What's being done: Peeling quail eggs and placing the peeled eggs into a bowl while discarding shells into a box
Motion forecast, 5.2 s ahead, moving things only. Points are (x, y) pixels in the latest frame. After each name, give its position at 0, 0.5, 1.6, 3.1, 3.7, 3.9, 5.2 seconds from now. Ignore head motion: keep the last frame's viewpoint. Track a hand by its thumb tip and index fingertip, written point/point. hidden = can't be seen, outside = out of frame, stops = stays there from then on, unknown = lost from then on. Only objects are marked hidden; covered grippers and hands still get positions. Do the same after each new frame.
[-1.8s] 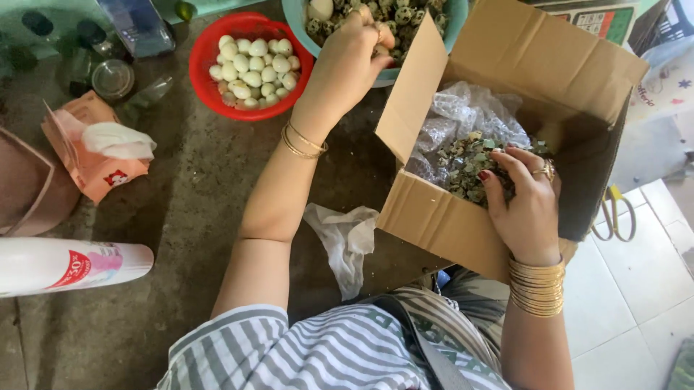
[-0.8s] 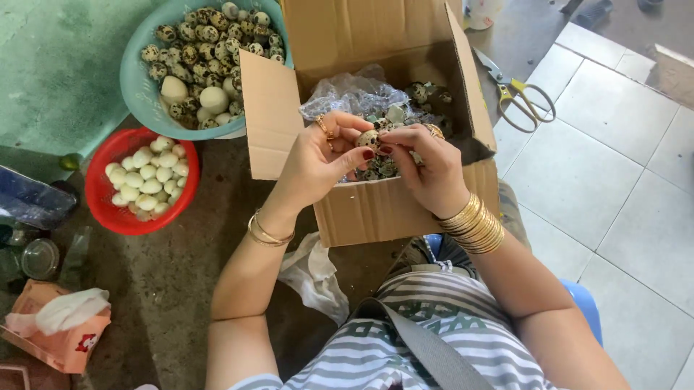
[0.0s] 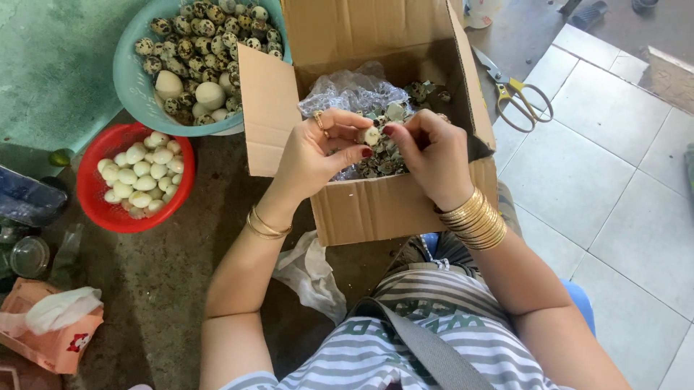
left hand: (372, 152)/(368, 122) (379, 156)/(376, 132) (376, 150)/(372, 111) (362, 132)/(370, 118) (363, 129)/(376, 117) (365, 132)/(375, 112) (145, 102)/(145, 97)
right hand: (396, 123)/(401, 131) (400, 121)/(393, 123) (409, 110)/(399, 112) (388, 126)/(375, 111) (389, 125)/(385, 115) (394, 124)/(385, 114) (365, 159)/(361, 124)

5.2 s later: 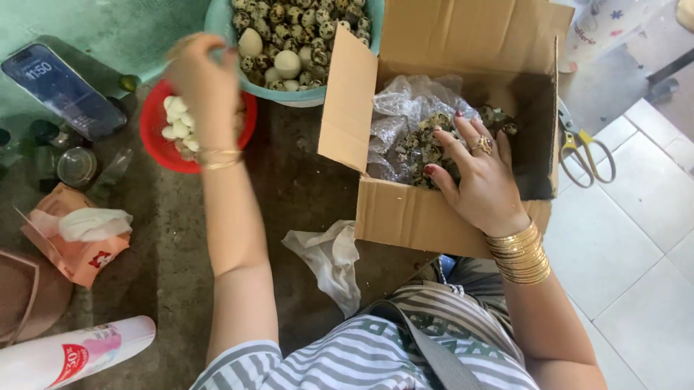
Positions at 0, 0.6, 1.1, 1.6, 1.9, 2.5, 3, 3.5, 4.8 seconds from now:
quail egg: hidden hidden hidden (345, 97) (473, 135) (451, 145) (455, 138) (453, 151) (455, 143)
left hand: (233, 51)/(235, 46) (309, 48)/(311, 39) (287, 73)/(283, 59) (353, 90)/(346, 76) (464, 141)/(468, 122) (448, 146)/(448, 134) (448, 138)/(452, 125) (454, 157)/(458, 140) (453, 149)/(463, 128)
right hand: (431, 166)/(438, 131) (434, 160)/(453, 125) (432, 160)/(450, 127) (461, 152)/(465, 131) (485, 147)/(483, 134) (464, 150)/(470, 144) (466, 143)/(464, 138) (469, 146)/(468, 145) (486, 132)/(487, 141)

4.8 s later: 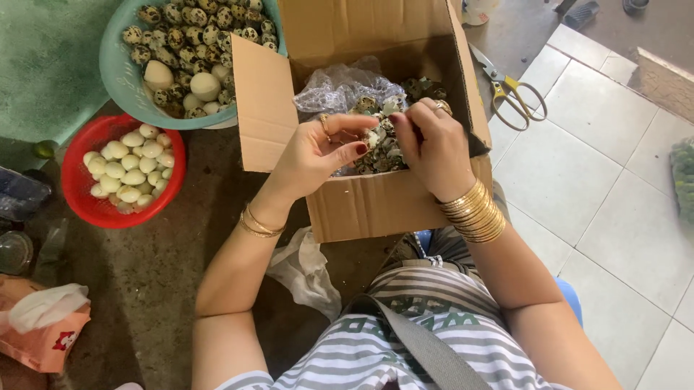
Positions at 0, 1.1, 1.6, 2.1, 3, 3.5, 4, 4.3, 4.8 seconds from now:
quail egg: (370, 139) (366, 132) (369, 137) (363, 132) (369, 140) (368, 136) (363, 139) (360, 127) (364, 131)
left hand: (369, 146)/(374, 122) (370, 144)/(360, 119) (374, 148)/(364, 127) (373, 150)/(365, 118) (376, 155)/(370, 110) (374, 152)/(359, 94) (363, 135)/(370, 121) (360, 125)/(362, 114) (363, 135)/(362, 105)
right hand: (400, 118)/(405, 126) (380, 127)/(377, 124) (387, 126)/(380, 124) (392, 114)/(393, 114) (402, 109)/(394, 114) (380, 127)/(371, 123) (390, 116)/(379, 105) (372, 130)/(363, 118) (389, 116)/(373, 120)

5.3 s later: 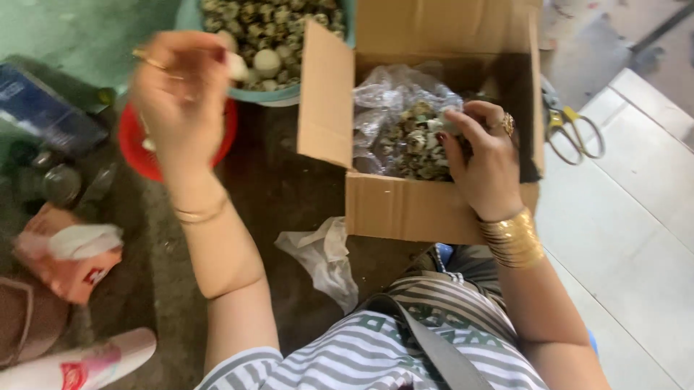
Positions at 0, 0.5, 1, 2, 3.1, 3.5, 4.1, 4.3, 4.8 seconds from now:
quail egg: hidden hidden hidden (443, 114) (446, 123) (429, 115) (438, 125) (429, 113) (434, 118)
left hand: (224, 49)/(218, 45) (228, 47)/(179, 27) (250, 42)/(254, 36) (440, 116)/(446, 99) (441, 135)/(445, 110) (436, 134)/(427, 103) (438, 141)/(437, 105) (437, 131)/(433, 100) (437, 134)/(430, 108)
right hand: (446, 133)/(448, 113) (431, 143)/(428, 120) (435, 132)/(437, 106) (459, 117)/(455, 111) (468, 108)/(452, 109) (442, 119)/(443, 110) (471, 110)/(462, 112) (447, 120)/(444, 117) (453, 119)/(449, 115)

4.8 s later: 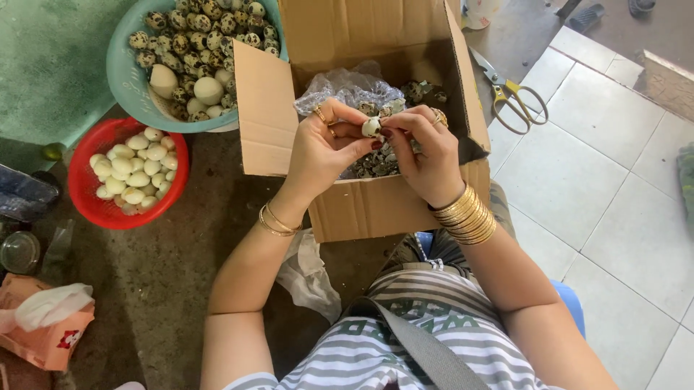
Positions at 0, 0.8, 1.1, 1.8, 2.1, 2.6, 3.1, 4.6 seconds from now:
quail egg: (372, 128) (381, 140) (372, 144) (378, 129) (370, 132) (368, 129) (371, 129) (122, 128)
left hand: (379, 143)/(367, 118) (374, 151)/(384, 119) (365, 148)/(382, 133) (377, 140)/(371, 109) (371, 134)/(371, 114) (366, 127)/(366, 118) (371, 130)/(367, 106) (96, 118)/(109, 104)
right hand: (390, 126)/(385, 123) (408, 102)/(405, 102) (402, 99)/(405, 107) (398, 117)/(389, 114) (408, 110)/(396, 119) (379, 128)/(368, 119) (392, 119)/(378, 123) (395, 127)/(384, 106)

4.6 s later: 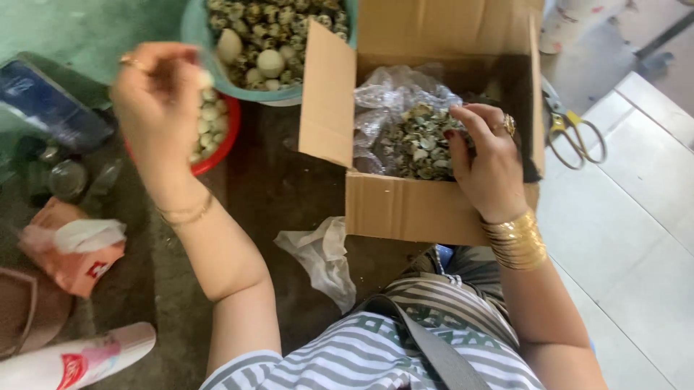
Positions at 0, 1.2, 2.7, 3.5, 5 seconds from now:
left hand: (183, 65)/(197, 55) (262, 79)/(263, 71) (430, 141)/(432, 116) (428, 138)/(419, 115) (428, 123)/(436, 96)
right hand: (458, 133)/(452, 109) (465, 133)/(460, 116) (450, 122)/(441, 114) (437, 124)/(428, 110) (452, 119)/(445, 109)

